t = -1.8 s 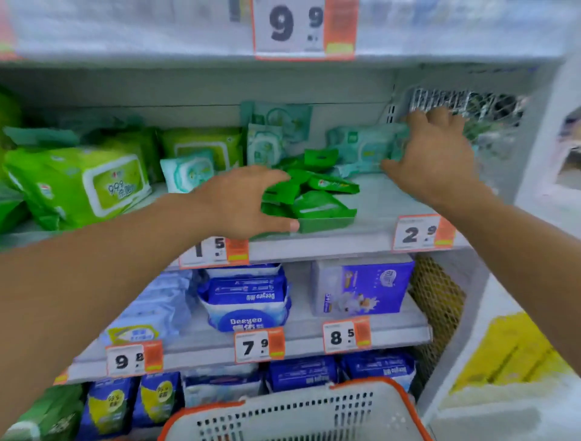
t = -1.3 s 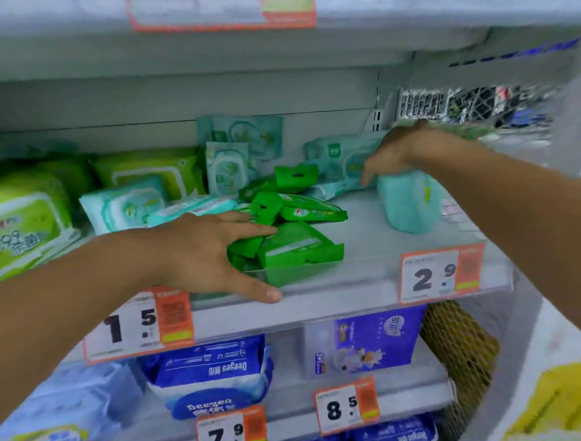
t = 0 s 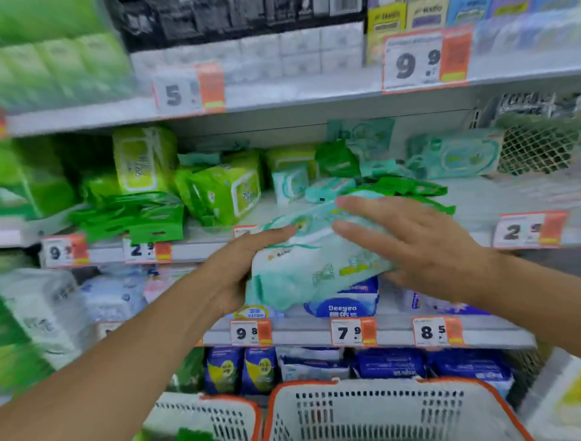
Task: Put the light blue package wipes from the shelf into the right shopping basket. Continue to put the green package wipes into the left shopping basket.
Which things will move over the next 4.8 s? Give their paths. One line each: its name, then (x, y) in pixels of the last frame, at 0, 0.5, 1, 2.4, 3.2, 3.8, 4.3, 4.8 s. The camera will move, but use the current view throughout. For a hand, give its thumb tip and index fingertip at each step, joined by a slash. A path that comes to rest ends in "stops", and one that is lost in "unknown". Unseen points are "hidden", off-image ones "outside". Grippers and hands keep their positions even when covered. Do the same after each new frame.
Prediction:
large light blue wipes pack: (313, 255) (312, 294) (310, 316) hidden hidden hidden hidden hidden
small green wipes pouch: (350, 215) (350, 215) (350, 215) (350, 215) (289, 217) (267, 216) (161, 295) (149, 314)
small green wipes pouch: (392, 185) (392, 185) (392, 185) (351, 180) (316, 144) (318, 202) (240, 266) (173, 357)
left hand: (299, 237)/(312, 238) (286, 314)/(299, 308) (329, 356)/(324, 328) (330, 239)/(310, 230) (315, 191)/(307, 179) (245, 212)/(242, 208) (131, 295)/(112, 286) (101, 318)/(109, 312)
right hand: (367, 248)/(337, 205) (344, 263)/(330, 254) (319, 339)/(304, 323) (356, 189)/(364, 189) (333, 150)/(315, 153) (291, 202)/(277, 192) (212, 238)/(201, 247) (126, 332)/(106, 345)

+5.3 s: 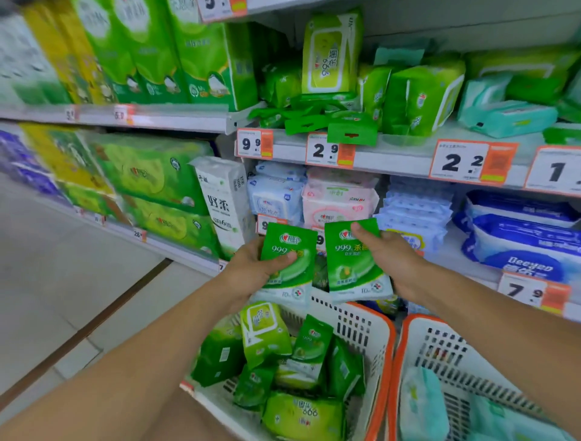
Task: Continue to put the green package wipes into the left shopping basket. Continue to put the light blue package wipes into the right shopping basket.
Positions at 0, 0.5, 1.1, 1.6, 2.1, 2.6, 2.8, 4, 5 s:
small green wipes pouch: (286, 265) (318, 344) (318, 344) (318, 344) (318, 344) (318, 344) (318, 344) hidden hidden
small green wipes pouch: (357, 261) hidden hidden hidden (344, 364) (344, 364) (344, 364) hidden hidden
small green wipes pouch: outside outside outside outside (448, 163) (299, 234) (270, 265) hidden hidden
small green wipes pouch: outside outside outside outside outside (387, 226) (344, 276) hidden hidden
small light blue lidded wipes pack: (486, 93) (486, 93) (486, 93) (486, 93) (486, 93) (486, 93) (486, 93) (486, 93) (480, 107)
small light blue lidded wipes pack: (511, 118) (511, 118) (511, 118) (511, 118) (511, 118) (511, 118) (511, 118) (511, 122) outside
left hand: (295, 257)/(291, 244) (429, 177)/(418, 151) outside/(556, 116) outside/(576, 100) (395, 130)/(429, 119) (258, 206)/(283, 198) (237, 243)/(263, 238) (510, 143)/(463, 121) (512, 104)/(492, 83)
right hand: (352, 223)/(350, 237) (468, 131)/(475, 117) outside outside (552, 120)/(509, 135) (375, 208)/(363, 215) (349, 239)/(345, 240) (538, 116)/(506, 105) outside

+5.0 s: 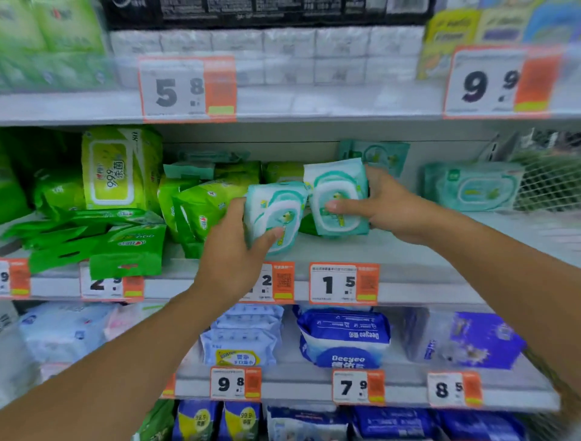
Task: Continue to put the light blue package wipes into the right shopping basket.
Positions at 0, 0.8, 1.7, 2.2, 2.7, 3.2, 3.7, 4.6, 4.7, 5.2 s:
small light blue lidded wipes pack: (275, 216) (275, 438) hidden hidden hidden hidden hidden outside hidden hidden
small light blue lidded wipes pack: (338, 197) (375, 416) hidden hidden hidden hidden hidden hidden hidden hidden
large light blue wipes pack: (473, 186) (473, 186) (473, 186) (476, 185) (467, 189) (463, 193) (368, 263) outside outside hidden
flat light blue wipes pouch: (418, 203) (418, 203) (418, 203) (418, 203) (418, 203) (418, 203) (418, 203) (418, 203) (418, 203) (391, 198)
left hand: (279, 228)/(260, 209) outside/(277, 420) (438, 253)/(405, 229) (425, 265)/(392, 235) (427, 266)/(393, 235) (419, 265)/(393, 232) (390, 345)/(353, 244) outside (313, 359)/(292, 325) (335, 255)/(301, 225)
right hand: (324, 207)/(324, 185) (389, 420)/(364, 395) (459, 247)/(459, 232) (453, 218)/(430, 169) (461, 204)/(457, 172) (465, 214)/(456, 176) (388, 352)/(353, 246) outside/(356, 437) (349, 331)/(338, 322) (358, 229)/(374, 188)

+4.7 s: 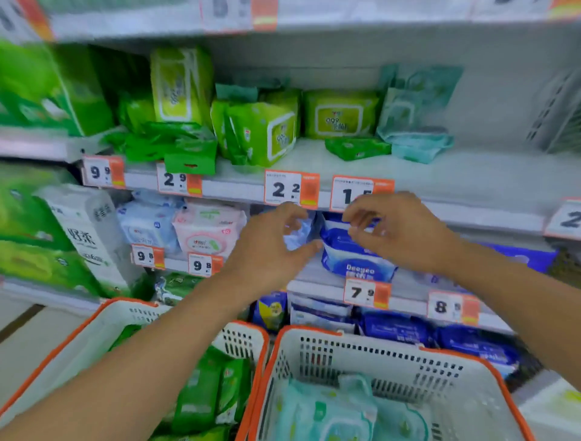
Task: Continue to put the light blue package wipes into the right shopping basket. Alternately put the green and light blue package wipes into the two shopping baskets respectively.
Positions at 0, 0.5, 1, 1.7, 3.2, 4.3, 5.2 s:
flat light blue wipes pouch: (416, 150) (416, 150) (417, 142) (307, 146) hidden hidden hidden
flat light blue wipes pouch: (422, 139) (412, 129) (402, 118) (371, 136) hidden hidden hidden
small light blue lidded wipes pack: (399, 111) (399, 111) (399, 111) (399, 111) (394, 119) (380, 151) (312, 327)
light blue lidded wipes pack: hidden hidden hidden hidden (424, 107) (450, 136) (416, 333)
left hand: (323, 236)/(311, 214) (358, 175)/(333, 151) (370, 173)/(333, 149) (314, 140)/(309, 133) (379, 180)/(359, 160) (406, 126)/(401, 139) (314, 294)/(316, 297)
right hand: (355, 225)/(348, 217) (386, 158)/(412, 120) (401, 140)/(399, 127) (358, 144)/(348, 143) (381, 121)/(426, 108) (459, 126)/(418, 128) (427, 326)/(394, 317)

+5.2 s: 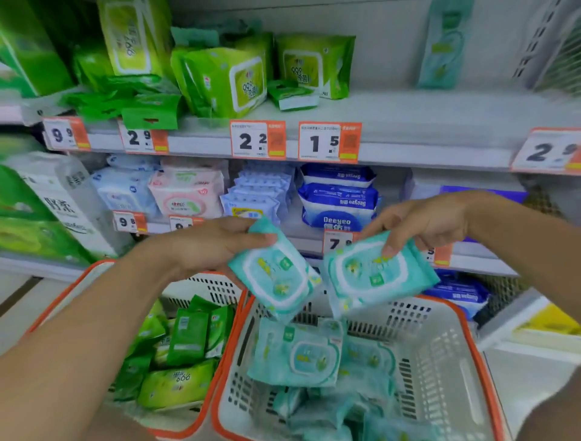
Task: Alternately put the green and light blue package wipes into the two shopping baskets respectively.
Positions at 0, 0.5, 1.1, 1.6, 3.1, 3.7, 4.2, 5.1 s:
light blue lidded wipes pack: (377, 271) hidden hidden hidden hidden hidden (352, 362) hidden
large lime green wipes pack: (314, 65) (314, 65) (330, 62) (284, 157) hidden hidden (184, 342) (184, 342)
small green wipes pouch: (292, 95) (292, 95) (292, 95) (292, 95) (285, 92) (271, 116) (220, 210) (110, 314)
left hand: (276, 239)/(282, 243) (294, 114)/(273, 125) (308, 101)/(273, 114) (234, 92)/(235, 90) (266, 124)/(247, 136) (251, 96)/(254, 86) (173, 197)/(186, 187) (101, 197)/(77, 177)
right hand: (385, 263)/(359, 259) (313, 92)/(321, 74) (323, 51)/(339, 59) (289, 97)/(272, 88) (266, 111)/(284, 99) (288, 171)/(264, 81) (234, 238)/(220, 230) (180, 210)/(175, 192)

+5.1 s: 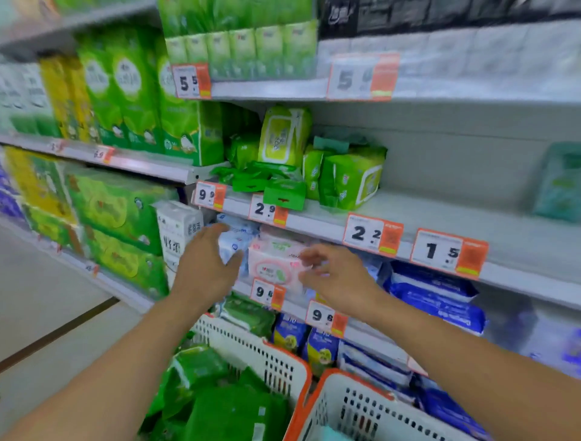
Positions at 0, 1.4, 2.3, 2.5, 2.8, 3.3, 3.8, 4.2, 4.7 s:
large lime green wipes pack: (352, 179) (373, 201) (197, 335) (220, 343) (229, 363) stops
small green wipes pouch: (250, 180) (250, 180) (250, 180) (250, 180) (250, 180) (241, 176) (249, 172) (247, 172) (234, 197)
bunch of small green wipes pouches: (285, 192) (285, 192) (285, 192) (285, 192) (285, 192) (272, 182) (278, 168) (293, 164) (337, 198)
left hand: (236, 254)/(222, 234) (292, 170)/(319, 187) (200, 314)/(197, 286) (207, 339)/(196, 318) (261, 227)/(251, 216) (252, 192)/(243, 168) (234, 179)/(240, 165) (225, 170)/(228, 166) (238, 164)/(241, 174)
right hand: (297, 283)/(294, 265) (409, 191)/(416, 142) (219, 340)/(243, 307) (240, 365)/(252, 323) (285, 263)/(286, 235) (269, 199)/(270, 159) (276, 181)/(289, 166) (304, 175)/(302, 166) (390, 217)/(361, 181)

